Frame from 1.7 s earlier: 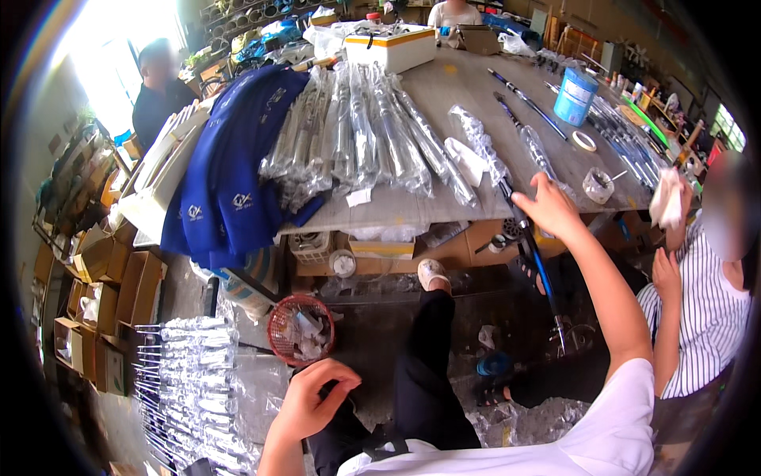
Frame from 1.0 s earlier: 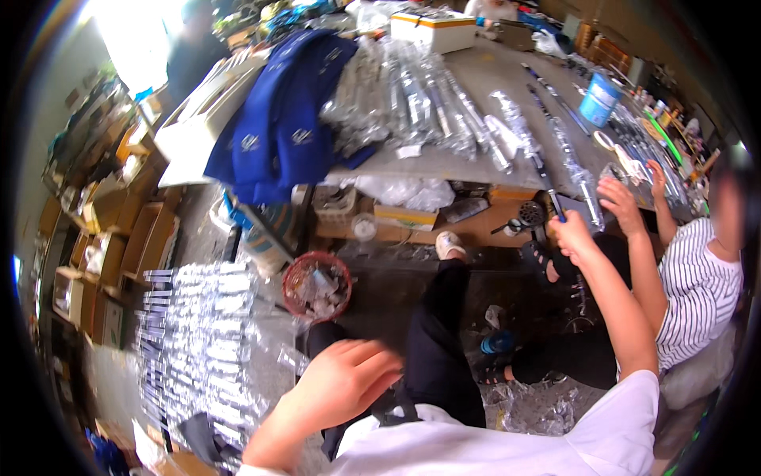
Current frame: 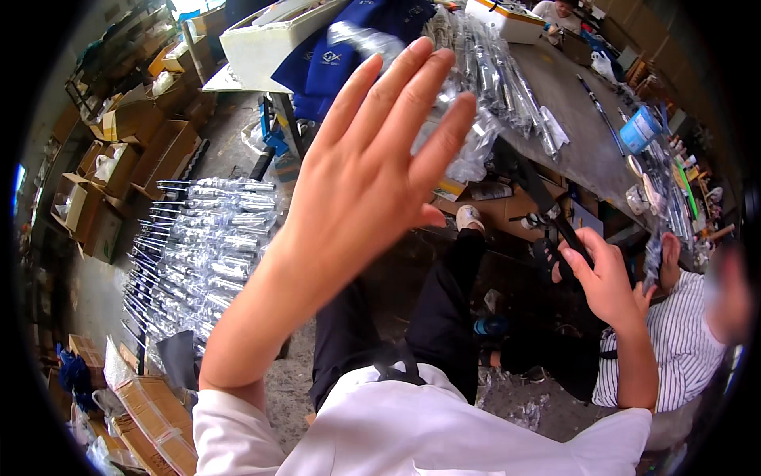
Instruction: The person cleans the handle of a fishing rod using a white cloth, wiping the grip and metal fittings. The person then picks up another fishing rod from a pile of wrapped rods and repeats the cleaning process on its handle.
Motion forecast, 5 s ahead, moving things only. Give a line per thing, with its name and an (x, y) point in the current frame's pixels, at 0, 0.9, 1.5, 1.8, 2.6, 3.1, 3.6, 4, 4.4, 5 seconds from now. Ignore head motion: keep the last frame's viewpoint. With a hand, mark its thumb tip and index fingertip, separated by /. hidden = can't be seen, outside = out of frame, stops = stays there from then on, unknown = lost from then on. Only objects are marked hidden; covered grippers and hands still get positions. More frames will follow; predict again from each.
blue and black fishing rod: (551, 212) (503, 228) (499, 245) (483, 245) (376, 212) (394, 215) (388, 209) (381, 209) (383, 209) (407, 189)
small white paper piece: (475, 115) (475, 115) (475, 115) (475, 115) (475, 115) (475, 115) (472, 114) (475, 115) (474, 127) (472, 166)
left hand: (429, 222)/(475, 100) (466, 303)/(464, 242) (467, 317)/(456, 264) (438, 305)/(455, 275) (364, 258)/(383, 241) (382, 252)/(392, 238) (383, 247)/(386, 237) (377, 249)/(380, 237) (377, 249)/(379, 238) (389, 238)/(398, 230)
right hand: (567, 251)/(570, 246) (574, 239)/(569, 218) (498, 260)/(470, 256) (488, 264)/(457, 249) (493, 162)/(491, 164) (483, 128)/(478, 117) (485, 122)/(481, 117) (481, 124)/(481, 121) (490, 108)/(491, 100) (478, 177)/(483, 164)

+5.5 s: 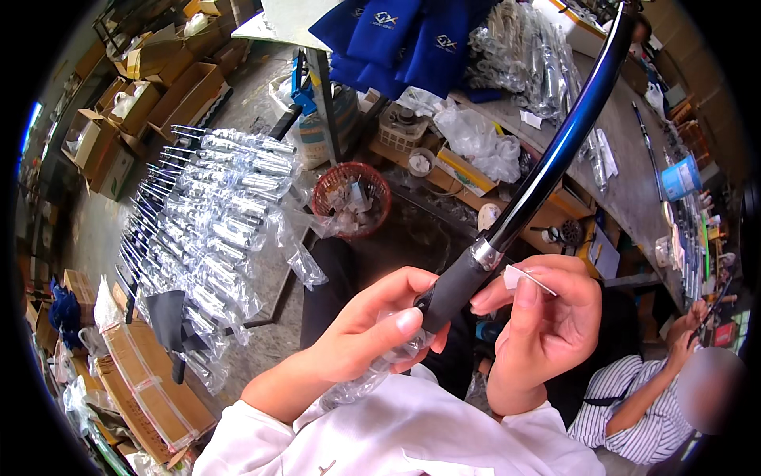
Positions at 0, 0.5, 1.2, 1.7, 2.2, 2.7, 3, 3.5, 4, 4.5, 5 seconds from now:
blue and black fishing rod: (485, 253) (490, 267) (496, 271) (490, 275) (483, 265) (490, 273) (485, 273) (489, 278) (494, 282) stops
small white paper piece: (527, 280) (506, 299) (502, 302) (479, 295) (552, 296) (523, 319) (502, 311) (505, 312) (532, 317) (541, 325) (528, 325)
left hand: (414, 314)/(446, 295) (412, 321)/(440, 311) (432, 349)/(441, 310) (438, 348)/(423, 304) (423, 334)/(430, 305) (421, 320)/(449, 316) (421, 332)/(442, 315) (430, 347)/(435, 309) (453, 363)/(439, 311) (435, 352)/(436, 319) (420, 330)/(452, 326)
right hand: (517, 289)/(529, 271) (499, 306)/(522, 292) (487, 314)/(519, 297) (480, 315)/(498, 295) (548, 309)/(557, 290) (495, 328)/(530, 309) (479, 324)/(512, 309) (481, 321)/(508, 309) (501, 324)/(526, 314) (515, 323)/(538, 317) (496, 329)/(529, 314)

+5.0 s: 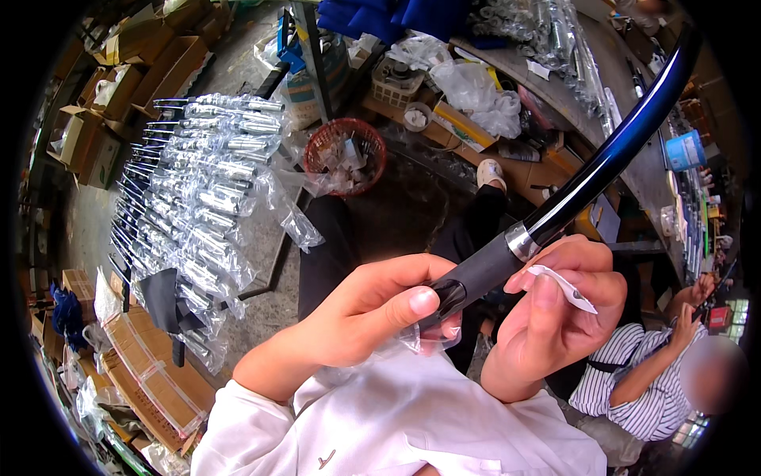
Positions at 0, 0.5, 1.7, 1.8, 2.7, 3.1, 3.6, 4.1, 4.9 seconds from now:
blue and black fishing rod: (521, 242) (364, 179) (416, 200) (423, 204) (480, 205) (497, 189) (464, 180) (519, 245) (530, 263)
small white paper piece: (562, 288) (460, 196) (538, 69) stops
white cloth: (614, 109) (614, 109) (614, 109) (614, 109) (617, 165) (521, 241) (474, 287) (548, 276) (524, 289)
left hand: (438, 297)/(468, 288) (315, 260)/(353, 223) (393, 249)/(410, 227) (403, 247)/(416, 229) (466, 240)/(465, 225) (510, 272)/(479, 200) (477, 285)/(458, 247) (489, 328)/(472, 272) (481, 347)/(459, 304)
right hand: (525, 293)/(563, 275) (450, 203)/(460, 200) (590, 156)/(585, 153) (615, 148)/(611, 146) (648, 153)/(642, 144) (549, 246)/(547, 205) (494, 289)/(499, 272) (524, 288)/(571, 284) (512, 301)/(529, 302)

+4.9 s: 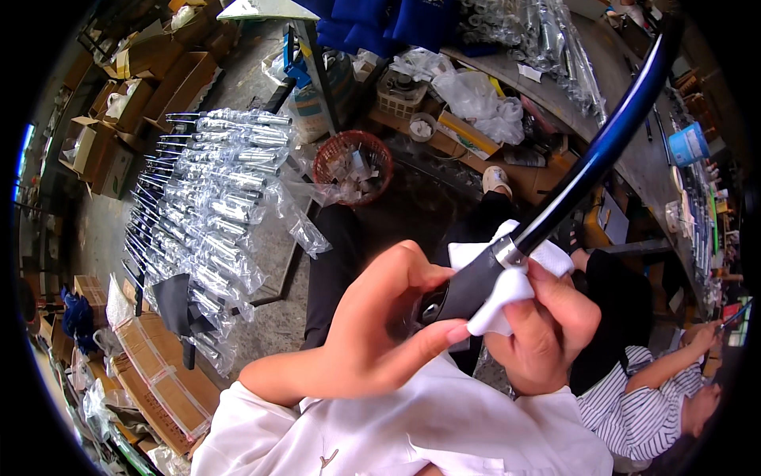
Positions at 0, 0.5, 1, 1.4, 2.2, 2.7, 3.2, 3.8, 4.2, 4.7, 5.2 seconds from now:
blue and black fishing rod: (508, 252) (506, 246) (512, 280) (512, 290) (516, 304) (516, 295) (511, 295) (517, 297) (525, 308) (521, 309) (507, 261)
white cloth: (508, 281) (490, 237) (491, 319) (502, 331) (491, 340) (489, 334) (483, 331) (492, 329) (518, 281) (511, 275) (497, 306)
left hand: (461, 335)/(441, 293) (447, 314)/(453, 281) (457, 341)/(458, 295) (473, 310)/(480, 305) (492, 309)/(473, 321) (494, 302)/(469, 312) (492, 311)/(466, 304) (490, 329)/(473, 304) (492, 354)/(480, 308) (476, 335)/(481, 312) (471, 336)/(457, 275)
right hand: (494, 291)/(505, 288) (499, 256)/(518, 232) (536, 283)/(495, 238) (526, 311)/(497, 268) (532, 314)/(490, 280) (530, 306)/(493, 270) (524, 307)/(487, 275) (522, 315)/(489, 278) (510, 346)/(495, 299) (513, 340)/(502, 291) (544, 285)/(505, 233)

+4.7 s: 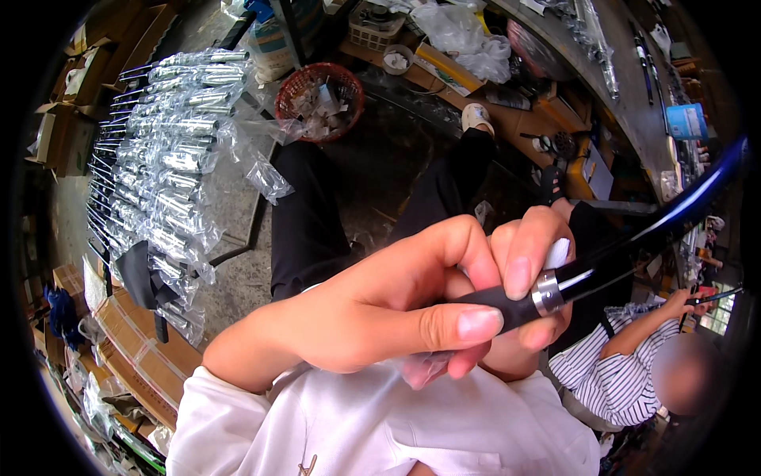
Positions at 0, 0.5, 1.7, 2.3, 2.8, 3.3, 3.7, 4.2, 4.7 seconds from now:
blue and black fishing rod: (547, 293) (527, 221) (524, 253) (457, 145) (463, 154) (500, 225) (516, 220) (512, 229) (498, 228)
white cloth: (556, 253) (507, 279) (506, 238) (465, 240) (467, 282) (513, 282) (534, 261) (515, 259) (505, 263)
left hand: (483, 328)/(485, 286) (475, 327)/(453, 234) (461, 349)/(444, 265) (463, 258)/(445, 157) (428, 260)/(444, 195) (463, 314)/(428, 241) (475, 314)/(440, 239) (466, 333)/(446, 270) (456, 319)/(440, 257)
right hand: (536, 339)/(522, 266) (568, 256)/(515, 178) (495, 267)/(544, 259) (488, 226)/(501, 202) (491, 274)/(486, 254) (504, 271)/(526, 254) (496, 273)/(537, 278) (477, 277)/(513, 270) (487, 275)/(506, 266)

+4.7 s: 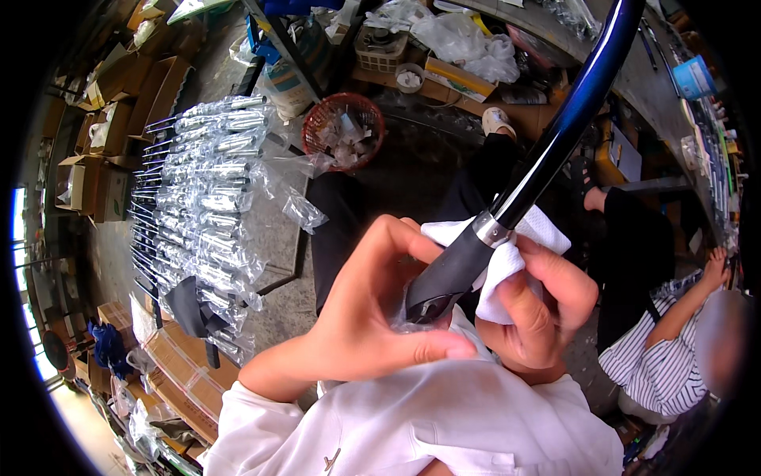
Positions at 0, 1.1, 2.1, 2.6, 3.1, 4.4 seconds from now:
blue and black fishing rod: (491, 230) hidden hidden (382, 141) (479, 193) (474, 267)
white cloth: (505, 262) (540, 270) (525, 240) (548, 248) (576, 212) (463, 267)
left hand: (460, 317)/(441, 263) (441, 176)/(441, 144) (450, 123)/(431, 116) (404, 208)/(386, 184) (475, 253)/(452, 222) (440, 325)/(436, 288)
right hand: (494, 275)/(502, 263) (549, 267)/(548, 271) (529, 237)/(526, 245) (562, 243)/(558, 243) (595, 195)/(598, 193) (463, 287)/(478, 282)

